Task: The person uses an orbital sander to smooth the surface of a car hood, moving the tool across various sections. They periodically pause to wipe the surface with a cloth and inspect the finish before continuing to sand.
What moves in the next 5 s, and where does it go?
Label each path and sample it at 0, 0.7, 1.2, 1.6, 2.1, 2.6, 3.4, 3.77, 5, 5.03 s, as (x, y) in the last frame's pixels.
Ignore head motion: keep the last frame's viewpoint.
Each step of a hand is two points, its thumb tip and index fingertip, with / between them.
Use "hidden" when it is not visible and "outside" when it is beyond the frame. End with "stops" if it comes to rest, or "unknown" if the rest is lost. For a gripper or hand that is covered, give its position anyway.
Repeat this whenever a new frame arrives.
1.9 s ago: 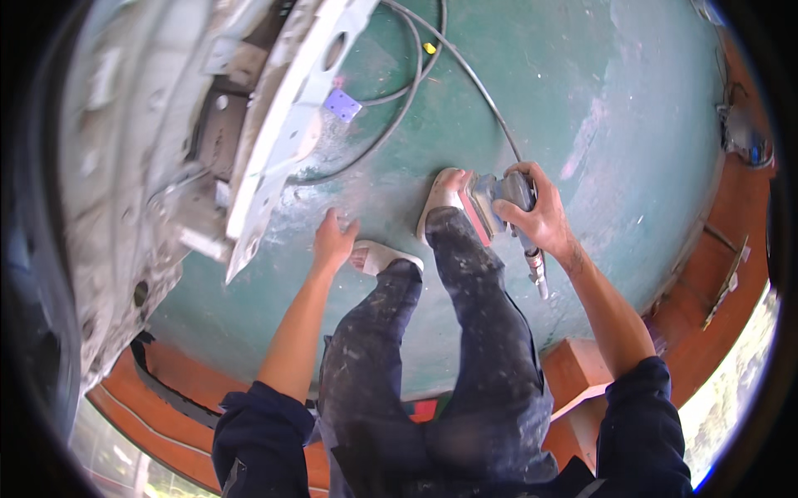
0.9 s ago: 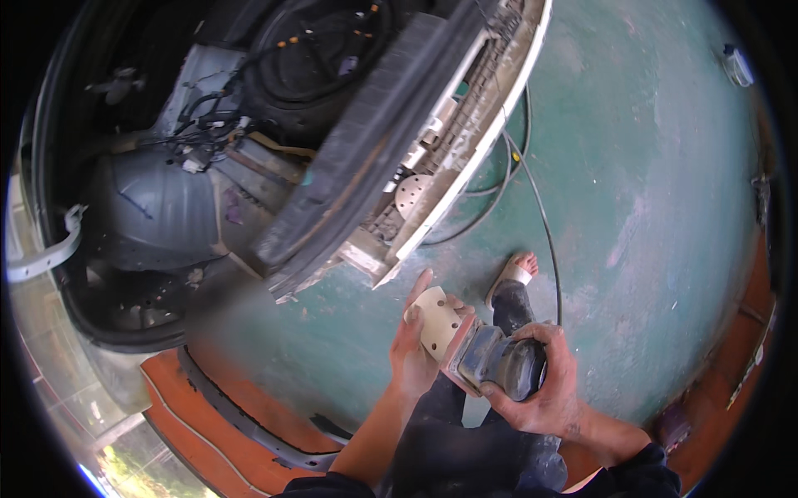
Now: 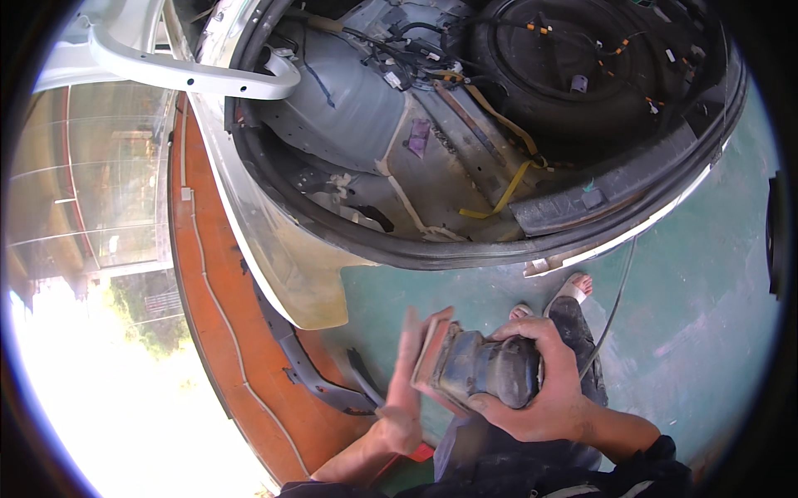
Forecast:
blue-grey pneumatic orbital sander: (480, 367) (344, 350) (359, 346) (307, 335) (283, 283) (277, 285) (280, 288) (277, 264) (224, 229) (215, 215)
left hand: (368, 407)/(416, 309) (239, 249)/(253, 192) (235, 253)/(261, 199) (233, 258)/(264, 201) (214, 266)/(233, 189) (219, 258)/(233, 192) (243, 246)/(219, 186) (226, 227)/(228, 180) (436, 382)/(400, 331) (433, 381)/(396, 331)
right hand: (472, 405)/(500, 335) (371, 391)/(352, 313) (377, 395)/(359, 310) (326, 389)/(319, 299) (294, 329)/(299, 240) (289, 326)/(294, 240) (281, 330)/(296, 243) (269, 284)/(295, 214) (254, 254)/(216, 218) (235, 226)/(201, 194)

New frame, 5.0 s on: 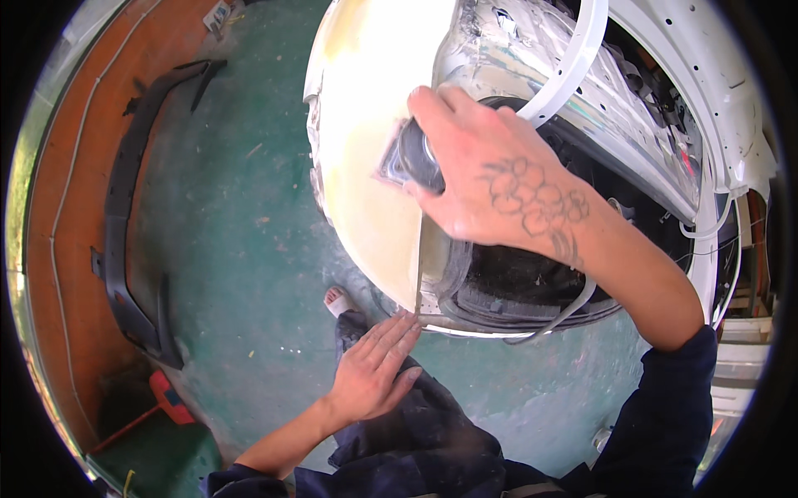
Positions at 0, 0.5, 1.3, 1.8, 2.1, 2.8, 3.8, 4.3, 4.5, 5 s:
blue-grey pneumatic orbital sander: (411, 157) (407, 351) (460, 255) (506, 266) (405, 175) (374, 297) (418, 372) (443, 320) (447, 297) (444, 331)
left hand: (415, 370)/(416, 328) (330, 319)/(342, 295) (366, 308)/(353, 251) (411, 240)/(402, 166) (440, 399)/(448, 358) (392, 370)/(388, 338) (352, 338)/(347, 310) (375, 196)/(376, 136) (384, 199)/(379, 137) (384, 199)/(378, 138)
right hand: (428, 193)/(433, 137) (435, 371)/(434, 337) (458, 244)/(469, 233) (498, 291)/(529, 236) (422, 214)/(422, 152) (405, 311)/(384, 263) (440, 386)/(426, 365) (440, 341)/(466, 296) (443, 325)/(470, 273) (439, 356)/(459, 311)

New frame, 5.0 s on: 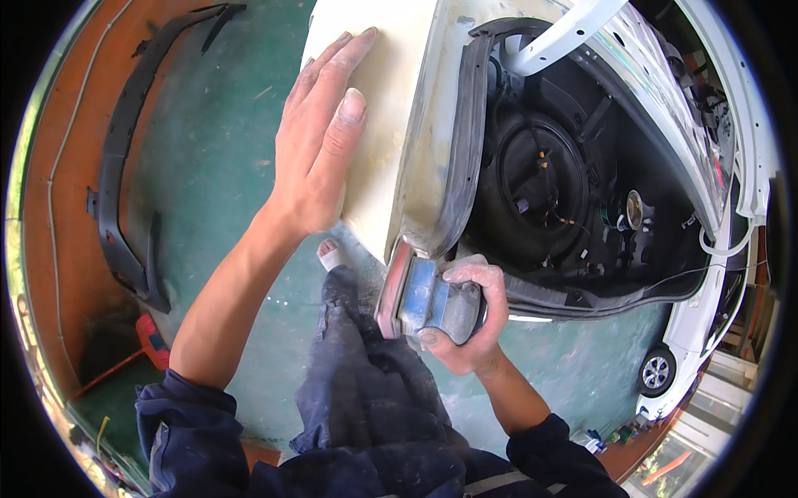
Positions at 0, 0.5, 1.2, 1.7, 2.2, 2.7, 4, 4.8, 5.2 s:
blue-grey pneumatic orbital sander: (430, 299) (427, 301) (427, 287) (437, 298) (426, 290) (433, 293) (409, 277) (397, 265) (399, 291)
left hand: (360, 100)/(371, 40) (358, 100)/(364, 30) (356, 100)/(345, 33) (354, 95)/(340, 26) (379, 130)/(334, 31) (372, 181)/(373, 50) unknown
right hand: (419, 330)/(453, 276) (420, 341)/(444, 273) (433, 335)/(440, 256) (434, 322)/(450, 273) (420, 306)/(438, 278) (427, 308)/(443, 281) (410, 297)/(418, 278) (409, 275)/(406, 275) (409, 303)/(408, 293)

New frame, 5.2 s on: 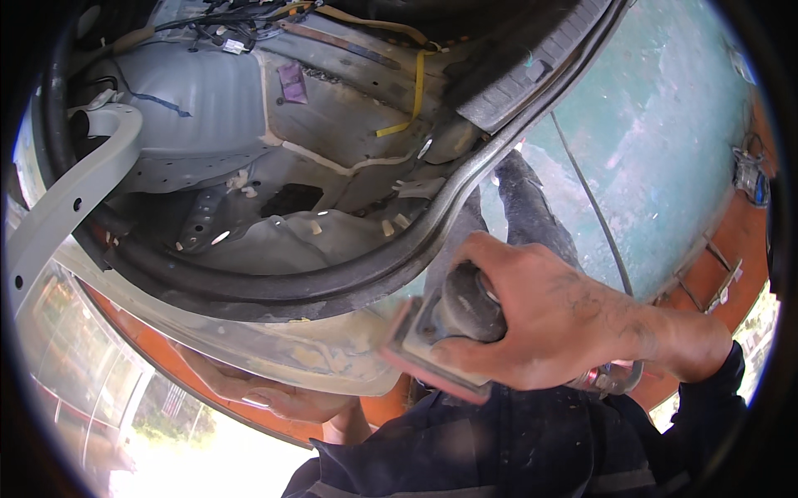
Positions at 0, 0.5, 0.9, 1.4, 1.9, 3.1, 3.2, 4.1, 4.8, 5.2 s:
blue-grey pneumatic orbital sander: (449, 324) (450, 299) (448, 313) (469, 294) (454, 320) (449, 312) (461, 306) (450, 312) (489, 309) (478, 354)
right hand: (456, 349)/(469, 280) (451, 335)/(459, 266) (457, 341)/(466, 274) (479, 324)/(477, 253) (458, 344)/(467, 272) (449, 351)/(475, 274) (464, 341)/(482, 270) (464, 353)/(476, 283) (514, 339)/(487, 269) (513, 371)/(457, 320)

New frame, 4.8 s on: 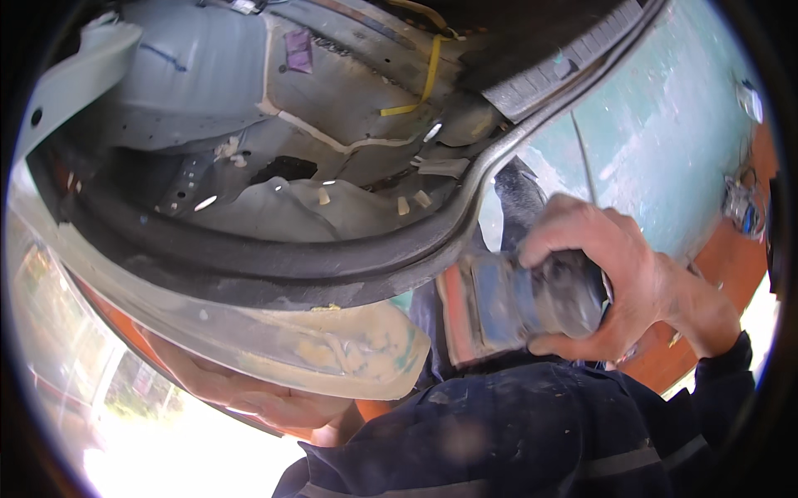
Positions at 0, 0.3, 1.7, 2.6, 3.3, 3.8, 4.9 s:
blue-grey pneumatic orbital sander: (517, 303) (505, 352) (519, 329) (487, 338) (473, 359) (470, 332) (467, 331)
right hand: (536, 337)/(525, 258) (535, 371)/(491, 313) (557, 344)/(519, 300) (537, 349)/(473, 319) (523, 375)/(453, 339) (515, 358)/(456, 290) (499, 361)/(468, 239)

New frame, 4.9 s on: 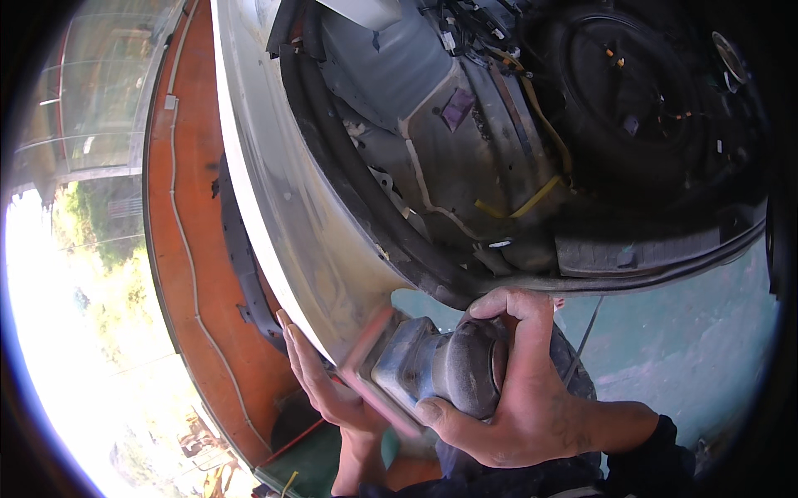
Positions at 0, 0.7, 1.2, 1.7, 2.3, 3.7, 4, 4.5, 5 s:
blue-grey pneumatic orbital sander: (428, 367) (445, 359) (410, 350) (405, 353) (395, 344) (422, 357) (416, 369) (413, 354) (415, 361)
purple perforated sandpaper sheet: hidden hidden hidden hidden hidden (379, 359) (382, 381) (375, 366) hidden
left hand: (380, 351)/(289, 326) (368, 359)/(286, 328) (389, 347)/(316, 313) (379, 350)/(299, 320) (379, 347)/(295, 324) (339, 357)/(268, 332) (332, 362)/(261, 327) (325, 366)/(245, 325) (329, 363)/(256, 329)
right hand: (428, 413)/(479, 302) (447, 412)/(484, 308) (412, 404)/(463, 290) (404, 406)/(462, 291) (396, 387)/(457, 279) (444, 346)/(426, 303) (434, 361)/(423, 324) (429, 355)/(421, 316) (429, 367)/(428, 318)

